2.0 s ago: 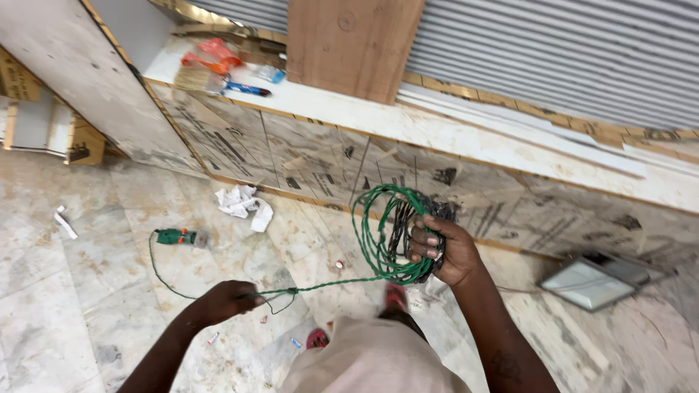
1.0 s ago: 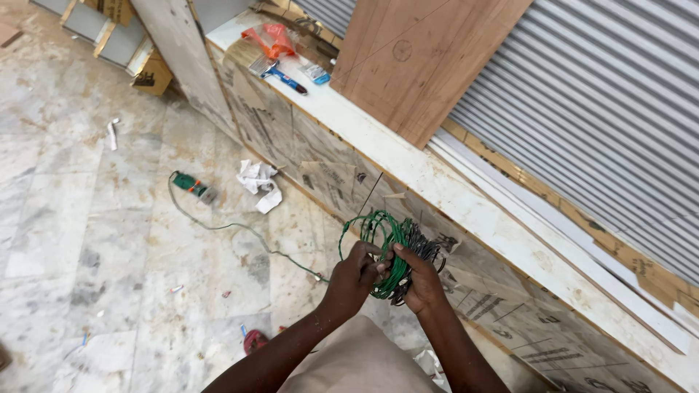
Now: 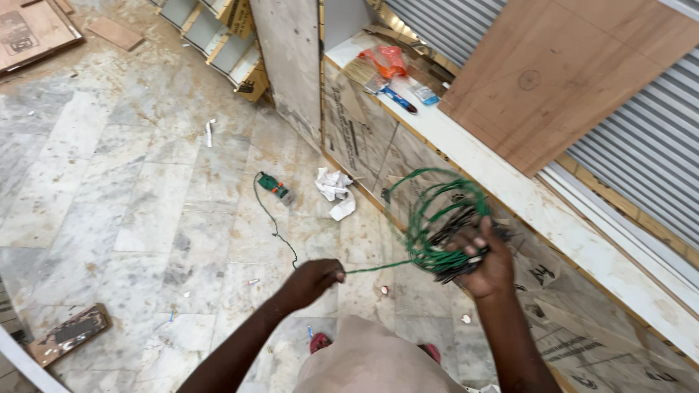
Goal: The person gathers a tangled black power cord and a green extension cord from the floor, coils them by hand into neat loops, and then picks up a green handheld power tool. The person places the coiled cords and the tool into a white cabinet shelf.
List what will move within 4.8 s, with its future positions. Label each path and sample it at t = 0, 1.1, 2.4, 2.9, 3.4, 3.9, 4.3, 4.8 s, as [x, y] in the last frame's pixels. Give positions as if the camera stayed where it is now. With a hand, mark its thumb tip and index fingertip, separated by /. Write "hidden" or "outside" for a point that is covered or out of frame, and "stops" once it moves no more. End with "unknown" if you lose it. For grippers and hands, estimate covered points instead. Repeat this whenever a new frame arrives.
coiled green and black power cord: [446, 227] [322, 166] [323, 269] [273, 250] [272, 245] [285, 291] [264, 254] [273, 240]
left hand: [339, 276]/[339, 277] [308, 167]/[304, 145] [236, 182]/[235, 184] [261, 229]/[275, 232] [255, 231]/[260, 227] [248, 200]/[247, 198] [264, 231]/[272, 233] [259, 226]/[265, 223]
right hand: [489, 222]/[479, 226] [317, 161]/[314, 163] [320, 264]/[313, 265] [276, 246]/[277, 247] [276, 260]/[281, 256] [286, 303]/[282, 305] [266, 248]/[262, 248] [273, 247]/[270, 245]

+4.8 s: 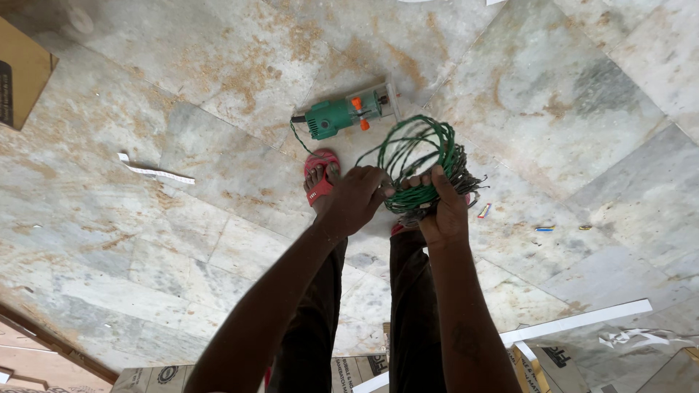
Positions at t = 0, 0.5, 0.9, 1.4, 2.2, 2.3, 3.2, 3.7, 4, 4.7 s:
coiled green and black power cord: [428, 169] [451, 177] [453, 195] [394, 188] [463, 199] [428, 203] [376, 190] [411, 266] [432, 365] outside
green trim router with orange knobs: [347, 112] [347, 112] [347, 112] [358, 142] [332, 138] [338, 136] [352, 146] [341, 258] outside hidden
left hand: [393, 192]/[386, 177] [320, 185]/[319, 180] [326, 156]/[320, 159] [326, 166]/[325, 162] [347, 157]/[343, 171] [353, 153]/[355, 170] [364, 158]/[333, 134] [350, 235]/[338, 209] [359, 379]/[354, 329] unknown
right hand: [442, 173]/[436, 178] [476, 175]/[472, 183] [414, 188]/[423, 188] [398, 180]/[395, 186] [417, 205]/[430, 204] [380, 217]/[394, 211] [343, 198]/[349, 191] [384, 272]/[391, 269] outside/[399, 387] outside

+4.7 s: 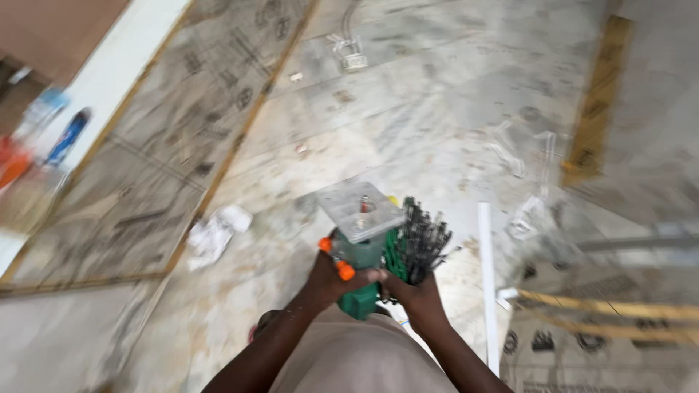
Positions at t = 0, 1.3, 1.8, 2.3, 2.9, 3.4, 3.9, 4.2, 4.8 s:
coiled green and black power cord: [415, 242] outside outside outside outside outside outside outside outside
green trim router with orange knobs: [359, 251] [670, 121] outside outside outside outside outside outside outside
left hand: [376, 276]/[371, 233] [679, 130]/[691, 128] outside outside outside outside outside outside outside
right hand: [383, 275]/[384, 274] [673, 143]/[667, 146] outside outside outside outside outside outside outside

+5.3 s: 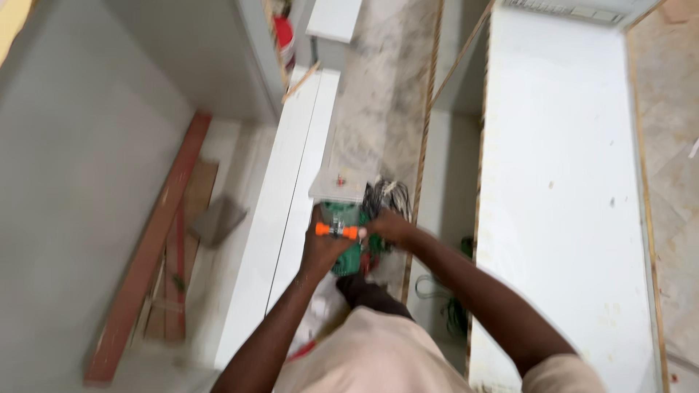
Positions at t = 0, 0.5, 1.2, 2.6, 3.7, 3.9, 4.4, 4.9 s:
coiled green and black power cord: [387, 207] [433, 215] [471, 172] [500, 167] [474, 148] stops
green trim router with orange knobs: [341, 222] [388, 203] [445, 156] [485, 153] [489, 166] [492, 163] [500, 153] [498, 180]
left hand: [365, 228]/[333, 196] [400, 215]/[380, 198] [452, 165]/[432, 157] [490, 164]/[472, 154] [472, 176]/[474, 170] [464, 172]/[465, 166] [461, 153]/[460, 154] [436, 159]/[436, 163]
right hand: [357, 231]/[360, 228] [394, 232]/[394, 238] [447, 183]/[471, 174] [490, 187]/[486, 191] [473, 179]/[494, 174] [470, 180]/[497, 172] [478, 163]/[494, 157] [439, 165]/[433, 167]

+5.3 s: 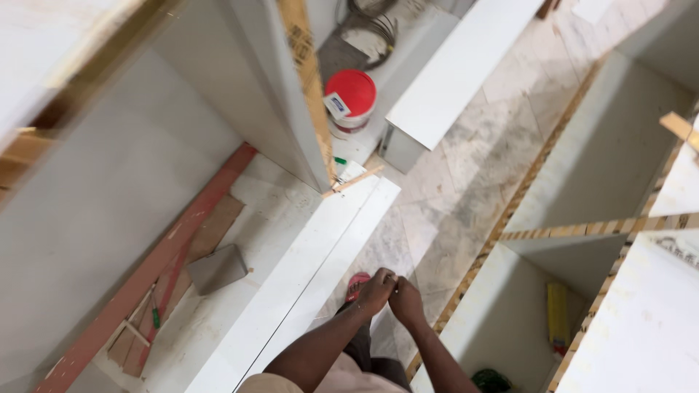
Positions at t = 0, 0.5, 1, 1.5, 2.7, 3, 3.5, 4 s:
yellow screwdriver with green handle: [337, 159] [337, 159] [337, 159] [337, 159] [405, 113] [384, 118] [365, 141] [396, 224]
left hand: [397, 276]/[394, 274] [342, 293]/[341, 291] [354, 256]/[353, 252] [416, 157]/[415, 154] [432, 126]/[427, 117] [402, 121]/[395, 120] [394, 145]/[400, 149] [379, 246]/[388, 256]
right hand: [391, 283]/[393, 280] [341, 303]/[346, 296] [355, 260]/[358, 256] [415, 164]/[419, 162] [432, 140]/[437, 137] [416, 135]/[415, 133] [418, 145]/[421, 138] [403, 205]/[390, 210]

